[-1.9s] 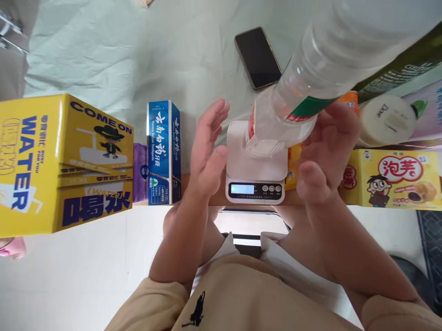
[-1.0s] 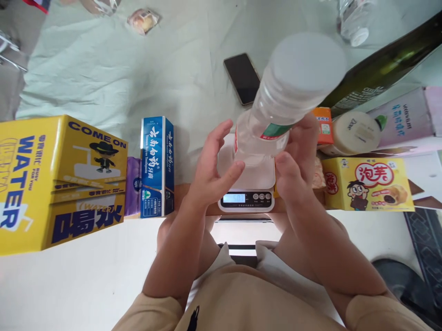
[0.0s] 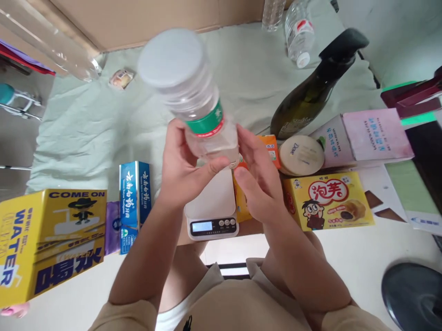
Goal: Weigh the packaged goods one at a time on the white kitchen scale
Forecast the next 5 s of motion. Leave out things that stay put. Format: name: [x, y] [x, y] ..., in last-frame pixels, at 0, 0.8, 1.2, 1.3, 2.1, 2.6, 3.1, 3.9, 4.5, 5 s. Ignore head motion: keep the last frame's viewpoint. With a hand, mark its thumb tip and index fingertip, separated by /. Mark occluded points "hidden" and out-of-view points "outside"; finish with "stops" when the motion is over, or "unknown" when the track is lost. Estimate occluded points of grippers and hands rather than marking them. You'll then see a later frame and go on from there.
clear bottle with white cap and green-red label: [204, 124] [262, 88] [271, 99] [273, 106] stops
blue toothpaste box: [135, 204] [135, 204] [135, 204] [135, 204] [135, 204] [148, 191] [152, 201] [169, 200] [196, 200] [196, 200]
left hand: [231, 168]/[211, 128] [267, 113]/[256, 87] [270, 124]/[259, 91] [267, 123]/[250, 88] [153, 197]/[136, 176] [141, 190]/[128, 179] [151, 204]/[146, 220] [162, 210]/[173, 200] [176, 189]/[182, 191] [173, 189]/[181, 194]
right hand: [231, 171]/[232, 131] [298, 152]/[301, 154] [296, 152]/[300, 152] [293, 151]/[297, 154] [159, 215]/[158, 204] [155, 223]/[159, 209] [125, 257]/[138, 219] [153, 247]/[160, 223] [210, 201]/[217, 195] [220, 196]/[221, 199]

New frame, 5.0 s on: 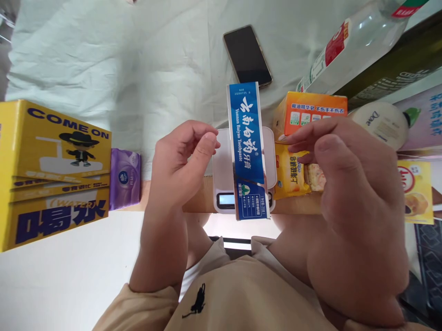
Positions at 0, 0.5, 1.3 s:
left hand: [216, 130]/[221, 142] [206, 154]/[224, 156] [246, 157]/[247, 152]
right hand: [317, 136]/[291, 151] [290, 141]/[279, 151] [241, 163]/[248, 150]

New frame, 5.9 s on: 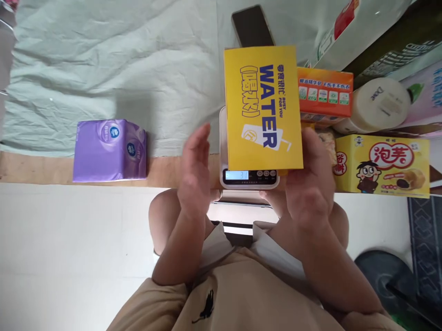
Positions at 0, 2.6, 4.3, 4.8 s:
yellow WATER carton: [262, 109] hidden [253, 50] [253, 61]
left hand: [186, 176]/[206, 132] [84, 66]/[144, 54] [209, 38]/[208, 53] [200, 37]/[203, 56]
right hand: [304, 194]/[307, 131] [225, 181]/[235, 88] [283, 139]/[266, 122] [277, 141]/[264, 126]

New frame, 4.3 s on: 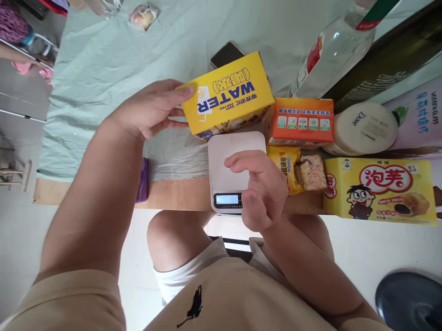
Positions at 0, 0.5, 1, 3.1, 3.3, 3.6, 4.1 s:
yellow WATER carton: [228, 97] [231, 102] stops
purple tissue pack: [142, 180] [142, 180] [142, 180] [245, 175] [247, 169] stops
left hand: [195, 83]/[196, 92] [189, 81]/[192, 94] [175, 70]/[187, 75] [212, 239]/[223, 182] [177, 174]/[186, 153] [144, 152]/[169, 162] [169, 174]/[198, 181]
right hand: [240, 193]/[227, 177] [236, 193]/[225, 180] [241, 194]/[233, 180] [274, 201]/[271, 196] [294, 200]/[285, 182] [306, 212]/[300, 194] [294, 204]/[289, 186]

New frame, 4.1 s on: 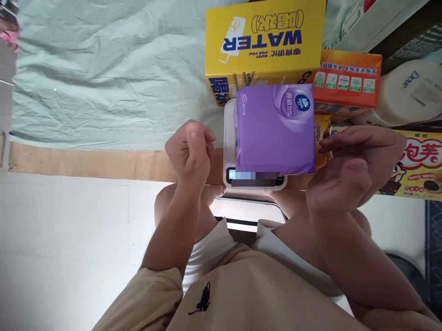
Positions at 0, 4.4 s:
left hand: [187, 117]/[214, 142] [152, 64]/[171, 82]

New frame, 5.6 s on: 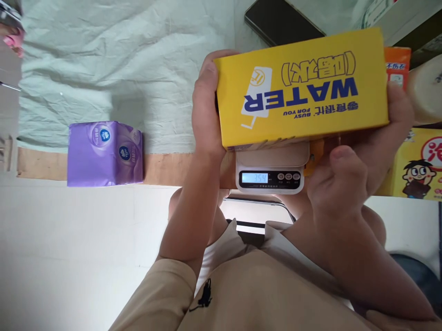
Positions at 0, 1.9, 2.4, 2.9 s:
yellow WATER carton: [301, 90] [82, 93] [75, 83] [75, 83]
left hand: [199, 57]/[238, 65] outside/[21, 110] unknown
right hand: [327, 163]/[386, 87] [135, 135]/[109, 79] [110, 134]/[89, 37] [353, 138]/[390, 113]

